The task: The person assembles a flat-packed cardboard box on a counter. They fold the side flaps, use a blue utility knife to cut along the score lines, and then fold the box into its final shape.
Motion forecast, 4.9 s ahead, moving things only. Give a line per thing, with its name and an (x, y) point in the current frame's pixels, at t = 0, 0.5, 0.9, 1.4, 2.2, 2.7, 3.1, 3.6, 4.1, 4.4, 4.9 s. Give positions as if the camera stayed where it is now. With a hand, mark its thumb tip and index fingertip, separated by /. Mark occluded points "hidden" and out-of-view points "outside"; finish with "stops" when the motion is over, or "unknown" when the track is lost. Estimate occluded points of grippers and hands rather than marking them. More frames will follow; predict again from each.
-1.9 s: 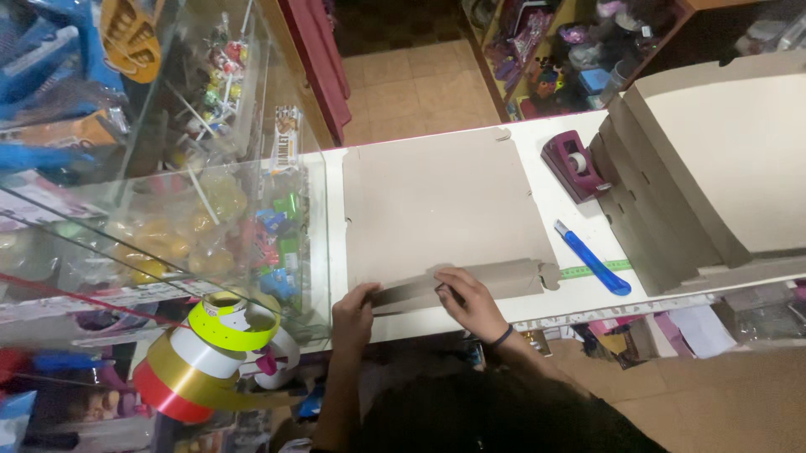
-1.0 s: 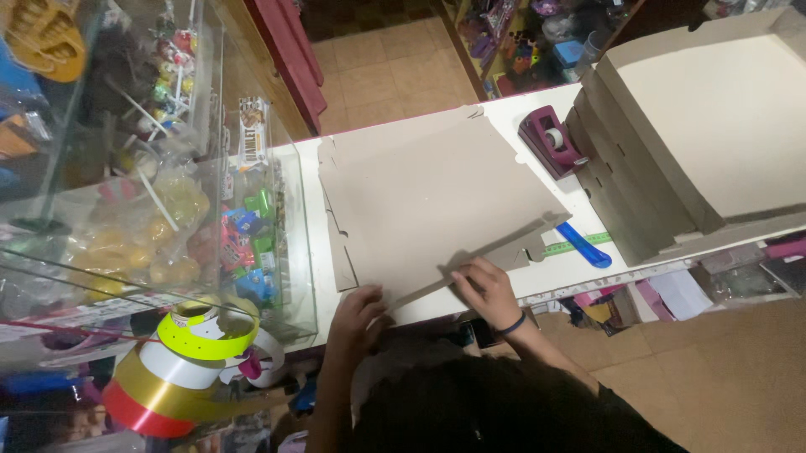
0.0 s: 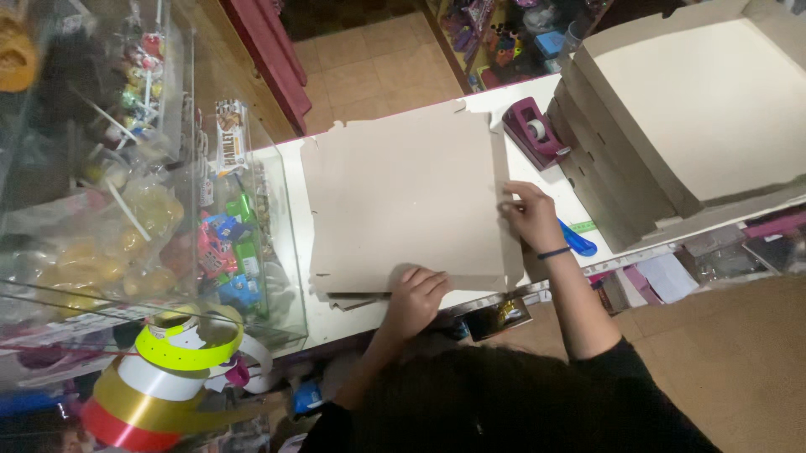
flat cardboard box blank: (409, 205) (398, 196) (397, 193) (395, 189) (393, 192) (392, 192) (413, 189) (412, 196) (418, 189) (413, 190) (404, 194)
left hand: (447, 285)/(449, 284) (447, 252)/(455, 240) (455, 236)/(460, 226) (451, 277)/(446, 243) (389, 304)/(359, 269) (368, 294)/(331, 275) (383, 297)/(384, 289) (457, 298)/(458, 299) (390, 285)/(385, 245) (366, 271)/(372, 253) (386, 283)/(390, 283)
right hand: (506, 208)/(502, 187) (509, 231)/(502, 224) (471, 257)/(469, 236) (447, 270)/(445, 244) (474, 252)/(482, 228) (461, 279)/(467, 243) (453, 284)/(451, 249) (436, 308)/(435, 282) (503, 275)/(501, 245) (492, 265)/(495, 247) (515, 231)/(519, 217)

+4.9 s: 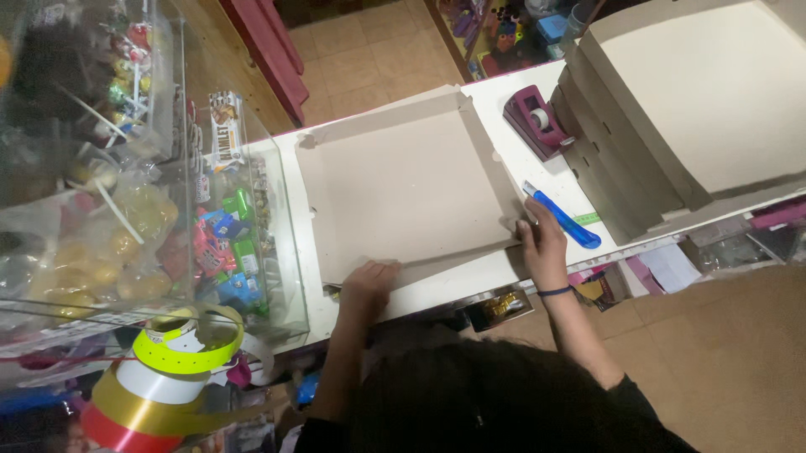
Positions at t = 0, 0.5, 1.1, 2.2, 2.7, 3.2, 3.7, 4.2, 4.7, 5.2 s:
flat cardboard box blank: (405, 186) (411, 186) (407, 185) (405, 187) (409, 190) (410, 195) (417, 193) (424, 192) (414, 191) (409, 185)
left hand: (388, 277)/(391, 277) (396, 268)/(397, 265) (443, 287)/(424, 249) (370, 284)/(356, 266) (384, 298)/(384, 288) (364, 304)/(360, 309) (445, 301)/(433, 307) (462, 309)/(458, 279) (417, 279)/(424, 273) (429, 267)/(428, 239)
right hand: (519, 223)/(523, 209) (522, 244)/(524, 257) (429, 304)/(428, 255) (458, 277)/(469, 239) (462, 278)/(465, 246) (448, 277)/(446, 265) (486, 234)/(510, 199) (505, 241)/(537, 198) (516, 203)/(516, 178) (430, 292)/(431, 258)

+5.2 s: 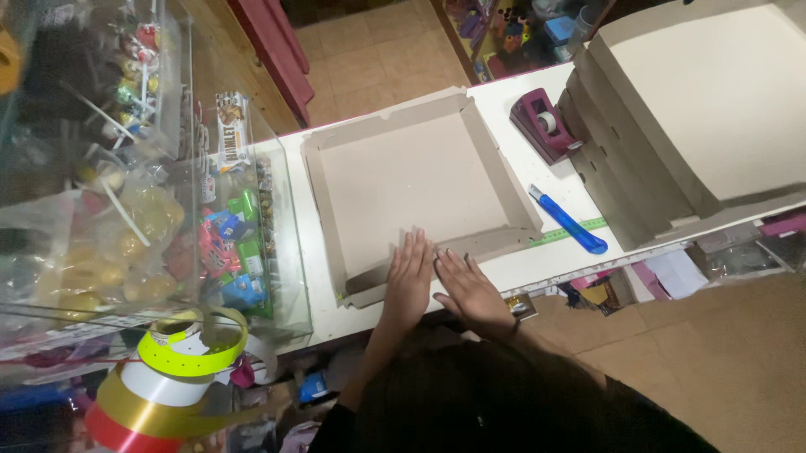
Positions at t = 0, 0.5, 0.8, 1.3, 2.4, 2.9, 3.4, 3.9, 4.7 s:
left hand: (431, 271)/(431, 243) (436, 293)/(410, 249) (428, 292)/(402, 249) (364, 284)/(347, 262) (361, 271)/(348, 284) (393, 283)/(385, 260) (405, 302)/(370, 269) (384, 284)/(344, 265) (387, 296)/(383, 281)
right hand: (432, 297)/(434, 263) (450, 283)/(464, 233) (458, 277)/(476, 230) (457, 276)/(477, 231) (458, 271)/(477, 233) (445, 279)/(459, 238) (463, 279)/(482, 232) (470, 272)/(480, 231) (477, 270)/(488, 239)

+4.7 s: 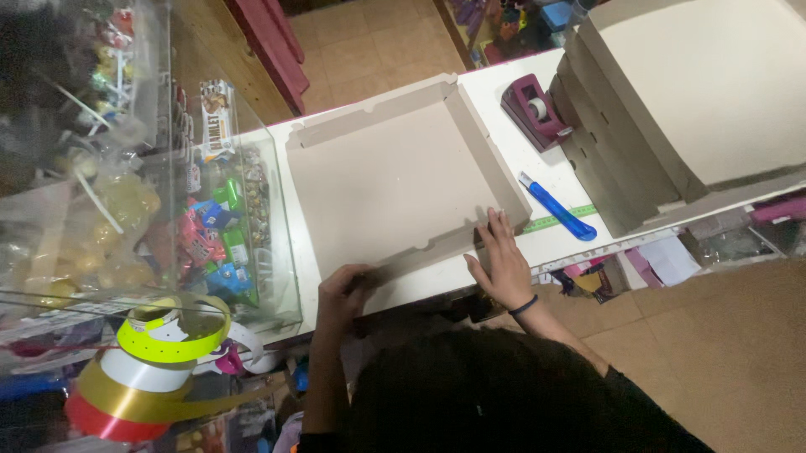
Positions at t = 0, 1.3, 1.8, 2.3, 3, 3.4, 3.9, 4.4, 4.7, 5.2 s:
flat cardboard box blank: (401, 179) (396, 174) (393, 175) (391, 173) (393, 174) (391, 175) (388, 183) (381, 188) (400, 174) (413, 198)
blue utility knife: (558, 208) (497, 230) (508, 237) (506, 231) (510, 239) (533, 236) (459, 269) (457, 264) (472, 253) (505, 247)
left hand: (377, 283)/(373, 268) (469, 227)/(470, 227) (465, 227)/(468, 226) (464, 227)/(469, 227) (465, 227)/(466, 225) (462, 236)/(467, 229) (337, 283)/(334, 270) (342, 283)/(341, 281) (404, 274)/(404, 272) (496, 285)/(486, 280)
right hand: (467, 256)/(478, 225) (505, 240)/(488, 224) (499, 248)/(491, 241) (488, 242)/(487, 240) (505, 250)/(499, 245) (530, 238)/(518, 229) (460, 273)/(444, 264) (456, 267)/(439, 256) (472, 256)/(458, 244) (510, 233)/(498, 222)

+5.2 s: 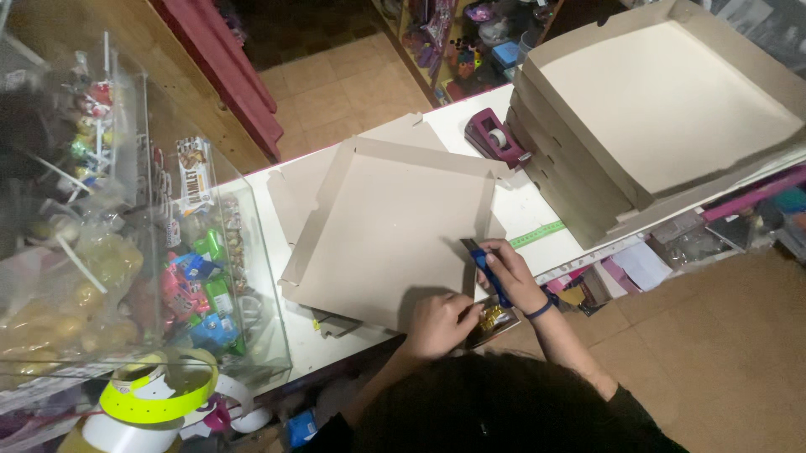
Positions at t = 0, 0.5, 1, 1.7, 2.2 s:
flat cardboard box blank: (393, 233) (383, 220) (381, 202) stops
blue utility knife: (486, 271) (480, 234) (497, 211) (497, 260) (498, 260)
left hand: (481, 308)/(471, 304) (413, 305)/(416, 301) (449, 257)/(441, 262) (456, 248)/(458, 251) (455, 248)/(458, 250)
right hand: (489, 256)/(476, 247) (486, 223)/(475, 216) (502, 213)/(490, 200) (487, 270)/(483, 262) (490, 269)/(486, 261)

